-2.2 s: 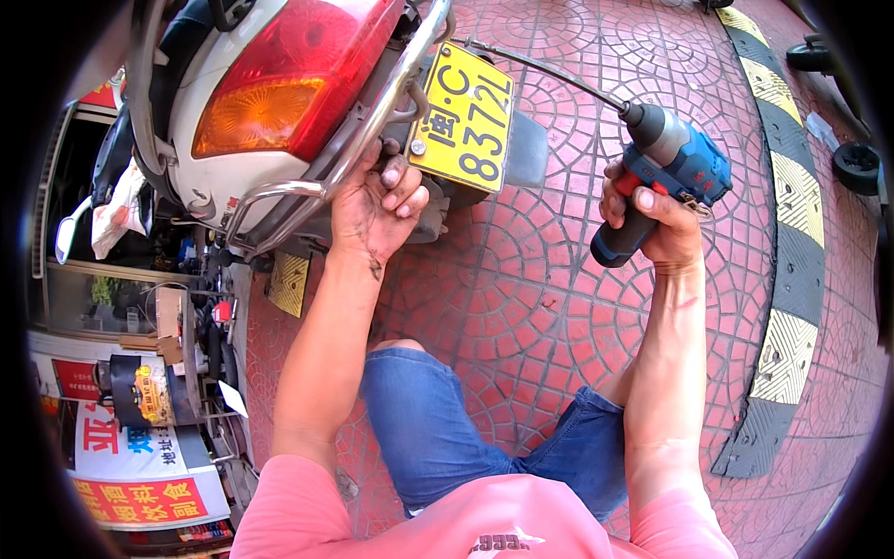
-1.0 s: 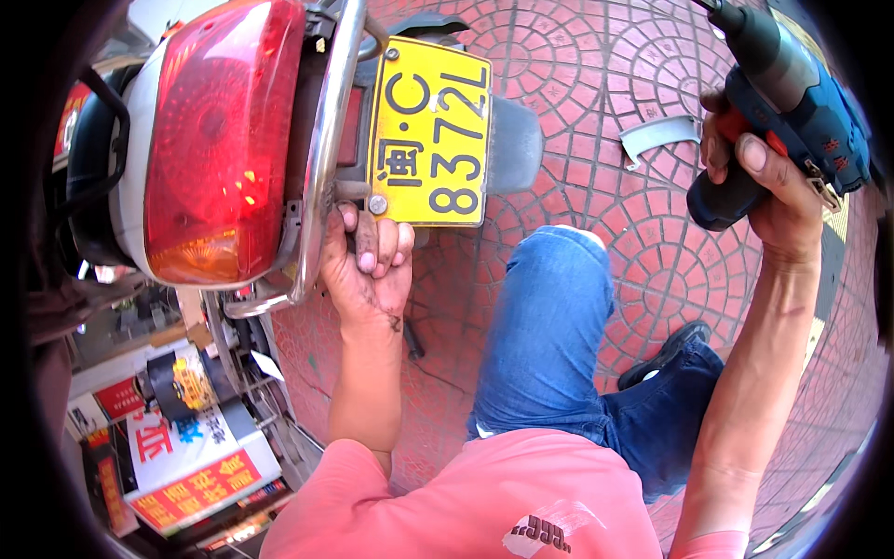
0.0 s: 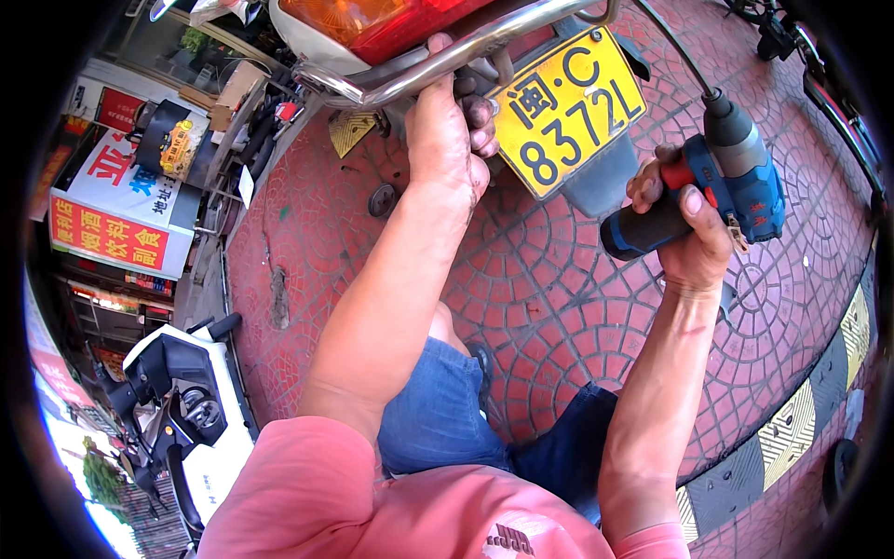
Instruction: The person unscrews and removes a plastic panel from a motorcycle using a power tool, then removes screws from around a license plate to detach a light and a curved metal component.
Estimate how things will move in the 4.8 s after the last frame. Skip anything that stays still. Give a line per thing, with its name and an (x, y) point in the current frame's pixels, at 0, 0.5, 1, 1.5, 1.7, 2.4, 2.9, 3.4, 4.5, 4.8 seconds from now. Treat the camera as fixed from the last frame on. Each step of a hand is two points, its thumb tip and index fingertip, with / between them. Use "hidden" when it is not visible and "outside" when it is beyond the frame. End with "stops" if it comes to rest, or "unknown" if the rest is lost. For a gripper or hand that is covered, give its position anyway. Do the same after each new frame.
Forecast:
blue cordless impact driver: (729, 182) (608, 155) (513, 147) (460, 164) (452, 175) (446, 185) (483, 185) (496, 186) (495, 165) (505, 157)
long gray plastic trim panel: (398, 73) (396, 78) (404, 80) (413, 83) (419, 89) (422, 93) (397, 76) (416, 72) (409, 70) (371, 95)
left hand: (432, 38)/(467, 84) (387, 80)/(435, 92) (374, 86)/(394, 99) (368, 85)/(384, 113) (367, 91)/(381, 125) (369, 98)/(395, 101) (366, 103)/(364, 120) (389, 85)/(403, 95) (381, 93)/(371, 105) (388, 93)/(388, 95)
right hand: (691, 193)/(659, 145) (527, 211)/(526, 111) (436, 207)/(450, 139) (434, 212)/(456, 95) (433, 209)/(439, 118) (438, 201)/(446, 161) (423, 210)/(456, 100) (423, 222)/(484, 79) (432, 203)/(472, 70) (431, 198)/(495, 73)

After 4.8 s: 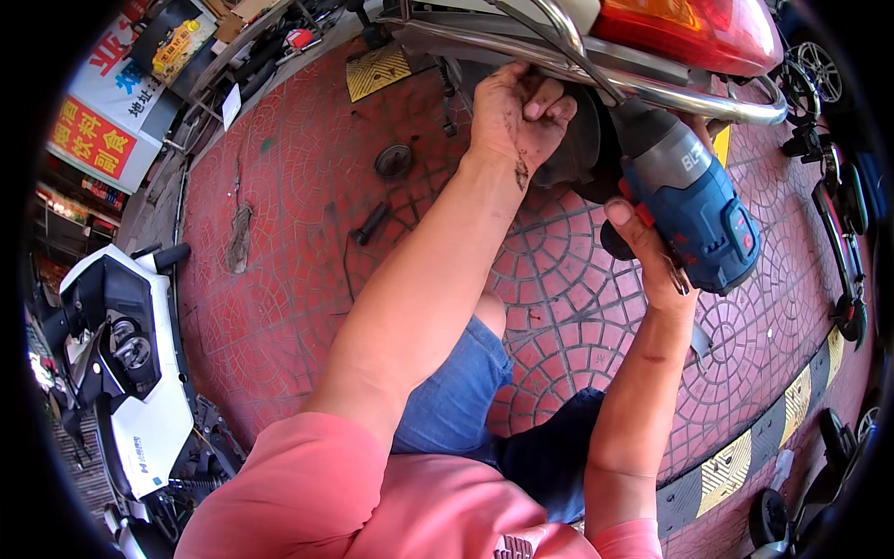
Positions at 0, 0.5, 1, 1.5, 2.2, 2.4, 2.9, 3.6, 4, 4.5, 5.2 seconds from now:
blue cordless impact driver: (687, 203) (680, 206) (681, 225) (681, 213) (546, 219) (556, 203) (570, 207) (578, 205) (568, 213) (604, 220) (624, 208)
long gray plastic trim panel: (538, 53) (545, 64) (546, 74) (547, 62) (562, 61) (584, 62) (597, 55) (610, 58) (604, 57) (582, 67) (585, 81)
left hand: (525, 57)/(532, 60) (525, 59)/(531, 61) (520, 61)/(528, 66) (516, 53)/(538, 55) (475, 51)/(511, 56) (486, 61)/(522, 69) (462, 64)/(505, 76) (439, 63)/(490, 74) (430, 67)/(486, 79) (487, 45)/(532, 49) (505, 47)/(547, 50)
right hand: (603, 206)/(689, 119) (601, 211)/(676, 142) (591, 225)/(673, 143) (593, 213)/(686, 127) (553, 228)/(599, 163) (565, 217)/(600, 173) (577, 209)/(597, 177) (587, 200)/(607, 166) (575, 206)/(600, 168) (615, 175)/(638, 117) (592, 183)/(633, 123)

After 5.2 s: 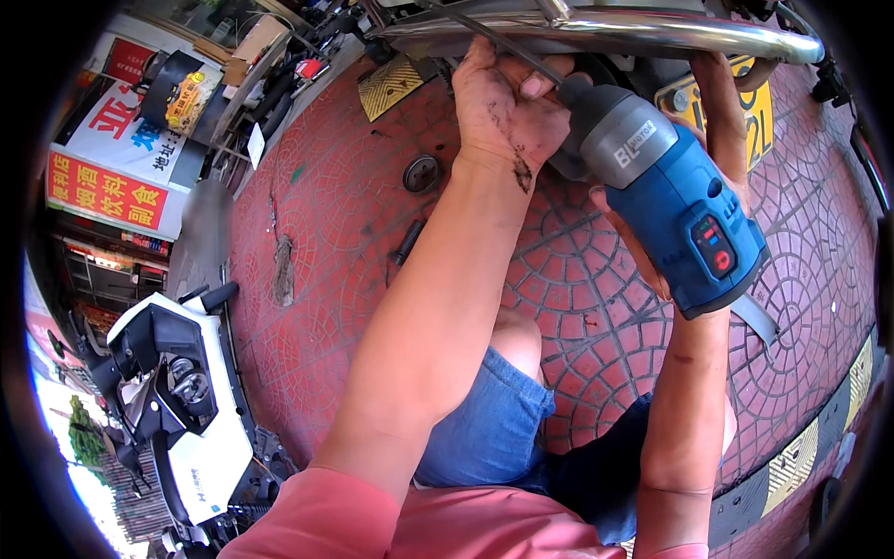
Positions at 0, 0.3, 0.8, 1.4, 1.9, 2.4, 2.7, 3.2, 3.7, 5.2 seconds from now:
blue cordless impact driver: (668, 203) (644, 200) (609, 194) (634, 206) (666, 210) (663, 199) (689, 201) (688, 179) (706, 176) (713, 172)
long gray plastic trim panel: (587, 45) (557, 37) (552, 31) (544, 33) (544, 34) (493, 31) (485, 37) (462, 37) (472, 33) (480, 32)
left hand: (486, 29)/(534, 20) (481, 23)/(537, 27) (468, 22)/(547, 35) (460, 22)/(526, 17) (470, 27)/(508, 26) (439, 30)/(445, 29) (431, 32)/(444, 28) (432, 25)/(444, 28) (437, 23)/(448, 24) (445, 31)/(447, 40)
right hand: (622, 175)/(659, 86) (647, 174)/(669, 75) (630, 166)/(644, 146) (643, 146)/(664, 69) (604, 175)/(716, 56) (561, 200)/(719, 54) (594, 205)/(731, 82) (624, 177)/(717, 80) (641, 175)/(728, 91) (663, 176)/(729, 107)

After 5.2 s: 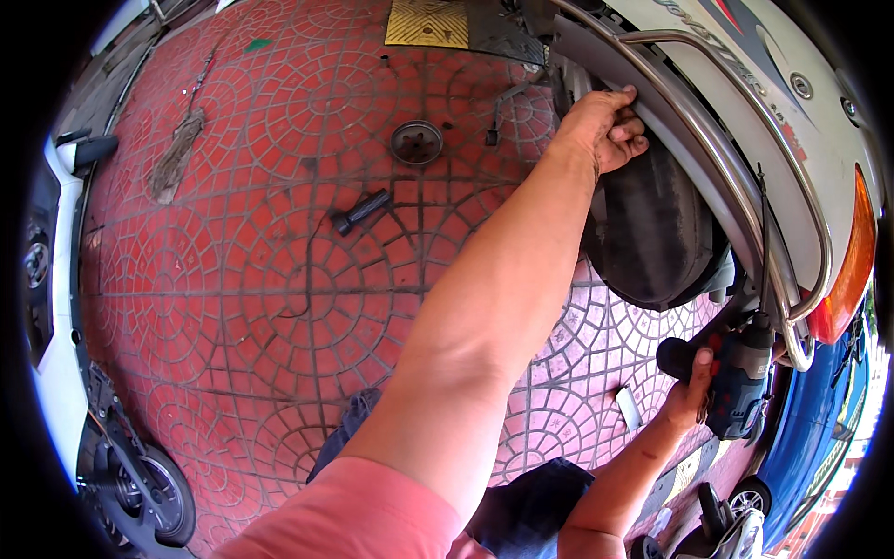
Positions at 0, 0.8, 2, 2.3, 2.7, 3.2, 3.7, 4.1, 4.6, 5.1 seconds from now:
blue cordless impact driver: (736, 377) (733, 378) (739, 397) (731, 401) (717, 488) (711, 489) (719, 470) (718, 449) (735, 434) (732, 429)
long gray plastic trim panel: (684, 151) (684, 142) (676, 123) (686, 157) (661, 151) (723, 190) (773, 262) (773, 267) (779, 274) (778, 275)
left hand: (630, 86)/(626, 96) (635, 78)/(652, 103) (613, 52)/(637, 83) (615, 59)/(631, 86) (629, 86)/(635, 100) (706, 185)/(704, 206) (774, 291)/(762, 288) (781, 296)/(765, 291) (780, 302)/(760, 300) (781, 299)/(760, 305)
right hand: (715, 364)/(760, 350) (709, 354)/(747, 339) (710, 382)/(747, 362) (693, 384)/(742, 352) (670, 478)/(715, 421) (680, 490)/(699, 476) (697, 473)/(707, 460) (695, 449)/(704, 439) (713, 432)/(722, 415) (707, 425)/(721, 408)

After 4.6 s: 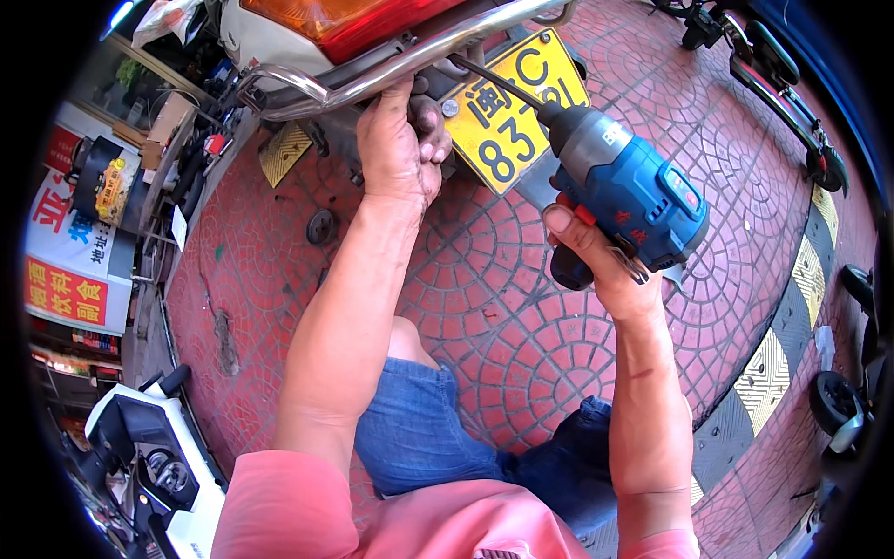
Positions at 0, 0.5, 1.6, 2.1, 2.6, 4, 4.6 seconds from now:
blue cordless impact driver: (629, 189) (623, 187) (638, 170) (630, 169) (625, 176) (610, 222) (606, 258)
long gray plastic trim panel: (377, 63) (376, 64) (372, 65) (375, 62) (371, 61) (365, 83) (365, 83)
left hand: (400, 66)/(423, 82) (398, 65)/(422, 85) (402, 63)/(425, 88) (403, 64)/(425, 87) (401, 64)/(422, 90) (396, 93)/(416, 114) (447, 198)/(464, 193)
right hand: (552, 221)/(565, 190) (546, 220)/(560, 184) (565, 201)/(568, 175) (556, 199)/(563, 173) (556, 196)/(564, 171) (565, 240)/(577, 213) (564, 309)/(582, 272)

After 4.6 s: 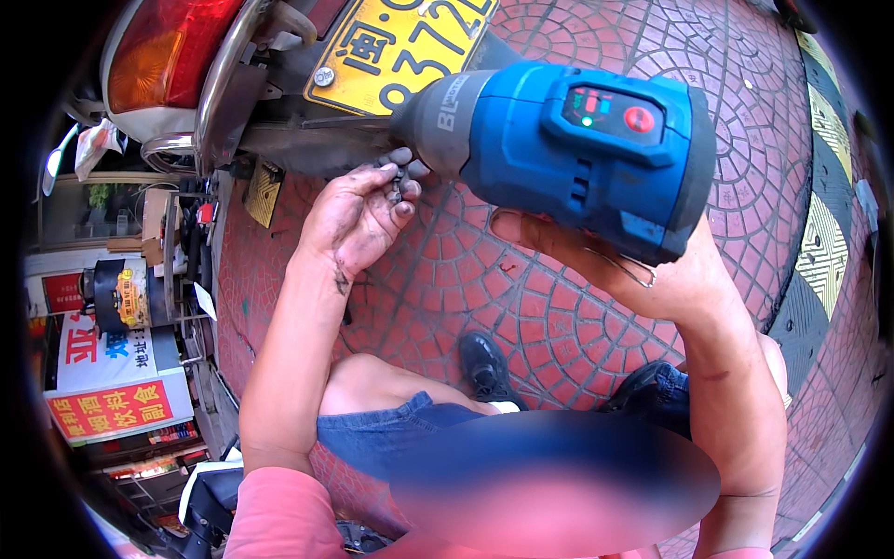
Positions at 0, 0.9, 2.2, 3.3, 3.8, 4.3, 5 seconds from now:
blue cordless impact driver: (566, 151) (527, 187) (322, 283) (268, 286) (260, 279) (244, 277) (244, 274)
small dark screws: (395, 182) (319, 158) hidden hidden hidden hidden hidden
left hand: (385, 166)/(402, 153) (300, 135)/(312, 137) (264, 100)/(277, 92) (277, 97)/(282, 106) (262, 104)/(275, 109) (257, 103)/(274, 101) (256, 101)/(278, 102)
right hand: (535, 241)/(539, 182) (490, 254)/(492, 206) (376, 282)/(366, 234) (340, 294)/(339, 254) (332, 285)/(333, 253) (308, 291)/(312, 264) (309, 294)/(318, 273)

